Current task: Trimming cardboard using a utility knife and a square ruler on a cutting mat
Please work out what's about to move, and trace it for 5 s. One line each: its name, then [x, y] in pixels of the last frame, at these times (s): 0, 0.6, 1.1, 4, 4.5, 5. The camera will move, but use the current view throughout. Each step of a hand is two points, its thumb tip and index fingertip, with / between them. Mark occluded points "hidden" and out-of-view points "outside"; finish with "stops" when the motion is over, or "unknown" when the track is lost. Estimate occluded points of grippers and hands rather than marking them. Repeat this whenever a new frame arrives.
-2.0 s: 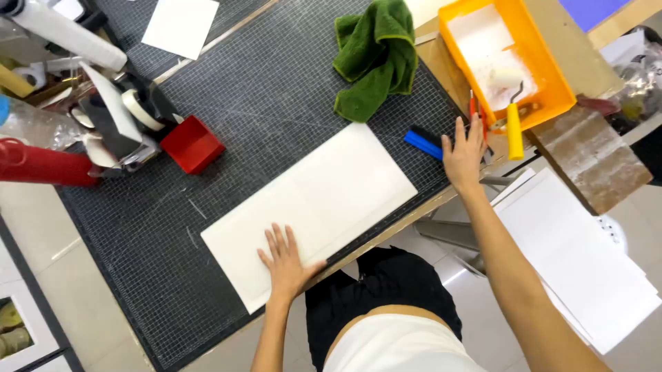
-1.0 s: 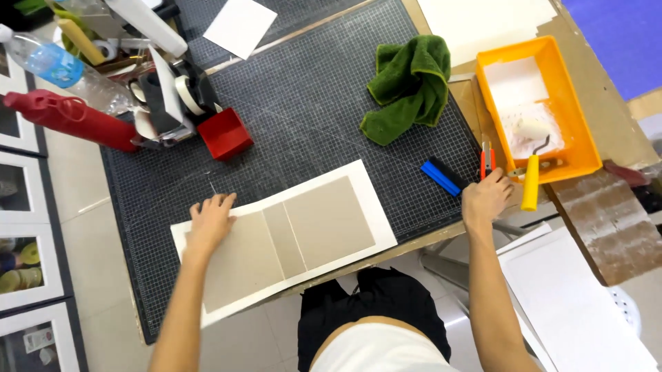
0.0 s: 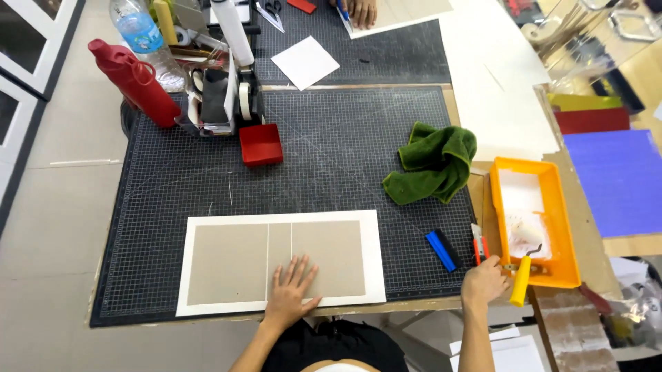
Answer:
orange utility knife: [480, 246] [469, 261] [503, 301] [400, 266] [403, 262] [410, 261]
metal square ruler: hidden [463, 241] [527, 231] [394, 224] stops
right hand: [489, 267]/[492, 263] [451, 265]/[451, 256] [474, 301]/[484, 289] [397, 273]/[408, 270] [399, 269]/[411, 268] [405, 274]/[421, 266]

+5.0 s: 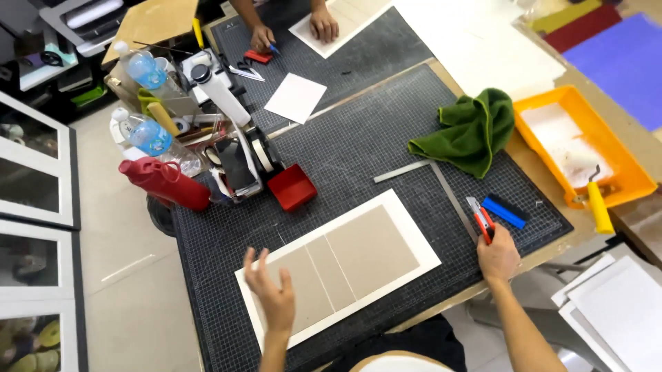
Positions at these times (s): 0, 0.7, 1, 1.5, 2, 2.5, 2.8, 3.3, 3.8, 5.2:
orange utility knife: [483, 221] [488, 213] [489, 212] [488, 211] [489, 210] [469, 211] [466, 202] [457, 220] [426, 226] [392, 199]
metal square ruler: [450, 193] [453, 189] [451, 186] [453, 186] [453, 185] [453, 181] [448, 181] [424, 192] [401, 205] [407, 218]
left hand: [286, 268]/[269, 250] [352, 281]/[335, 255] [351, 280]/[334, 254] [350, 279]/[333, 254] [350, 279]/[334, 254] [351, 279]/[336, 254] [352, 279]/[336, 254] [350, 278]/[335, 253] [353, 276]/[340, 252] [418, 252]/[401, 214]
right hand: [485, 235]/[497, 221] [488, 227]/[496, 219] [487, 226]/[494, 218] [489, 225]/[494, 219] [489, 225]/[495, 219] [472, 224]/[480, 218] [471, 227]/[480, 215] [444, 233]/[451, 220] [418, 243]/[426, 223] [402, 218]/[390, 194]

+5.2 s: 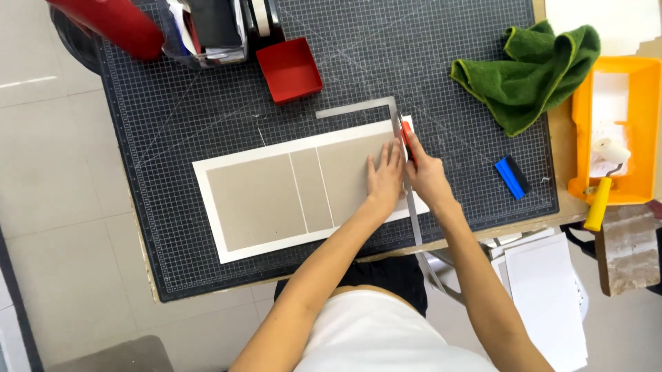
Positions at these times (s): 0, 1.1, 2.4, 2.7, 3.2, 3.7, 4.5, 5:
white sheet with grey cardboard panels: [312, 190] [312, 190] [281, 215] [331, 178] [357, 151] stops
orange utility knife: [407, 138] [474, 202] [472, 193] [474, 188] [485, 175] [468, 191] [461, 188] [457, 189]
metal square ruler: [402, 155] [401, 157] [466, 138] [470, 132] [472, 127] [467, 136] stops
narrow white paper strip: hidden [473, 155] [486, 162] stops
small red plastic box: [289, 70] [289, 70] [289, 70] [267, 86] [260, 89] stops
left hand: [403, 197]/[402, 153] [298, 195]/[277, 168] [245, 307]/[247, 303] [310, 273]/[307, 267] [382, 248]/[397, 254] [388, 186]/[383, 161] [390, 179]/[385, 151] [392, 181]/[387, 154]
right hand: [409, 164]/[408, 133] [458, 219]/[468, 210] [450, 200]/[459, 202] [450, 196]/[463, 201] [465, 190]/[480, 190] [451, 199]/[465, 194] [457, 197]/[462, 190] [456, 202]/[460, 189]

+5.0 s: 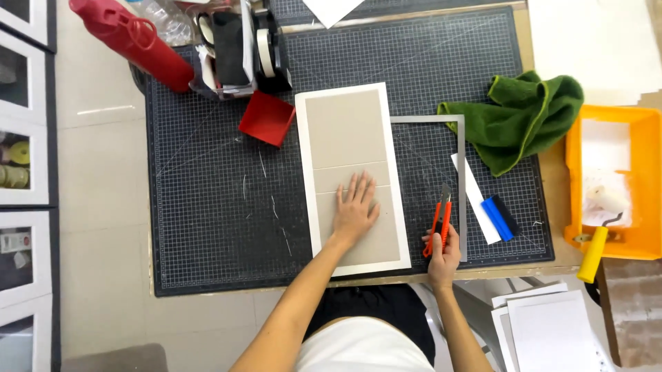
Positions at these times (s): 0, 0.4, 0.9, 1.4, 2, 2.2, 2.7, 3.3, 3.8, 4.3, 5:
left hand: [378, 209]/[374, 183] [378, 206]/[374, 180] [375, 207]/[377, 192] [374, 209]/[373, 194] [373, 207]/[374, 192] [373, 208]/[374, 193] [374, 208]/[375, 194] [373, 209]/[376, 195] [373, 210]/[376, 196] [373, 209]/[376, 196] [372, 265]/[375, 223]

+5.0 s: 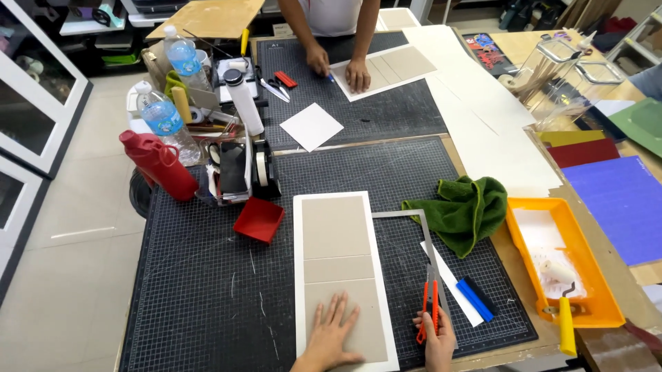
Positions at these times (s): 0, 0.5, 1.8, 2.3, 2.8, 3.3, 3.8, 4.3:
orange utility knife: [429, 305] [428, 305] [428, 304] [429, 300] [401, 290] [381, 274] stops
left hand: [362, 361]/[360, 307] [357, 370]/[356, 321] [358, 367]/[357, 320] [357, 362]/[357, 317] [364, 353]/[362, 311] [374, 319]/[365, 267] stops
right hand: [427, 314]/[430, 303] [426, 315]/[431, 304] [426, 314]/[428, 303] [427, 309]/[426, 304] [399, 300]/[406, 286] [379, 287]/[382, 266] stops

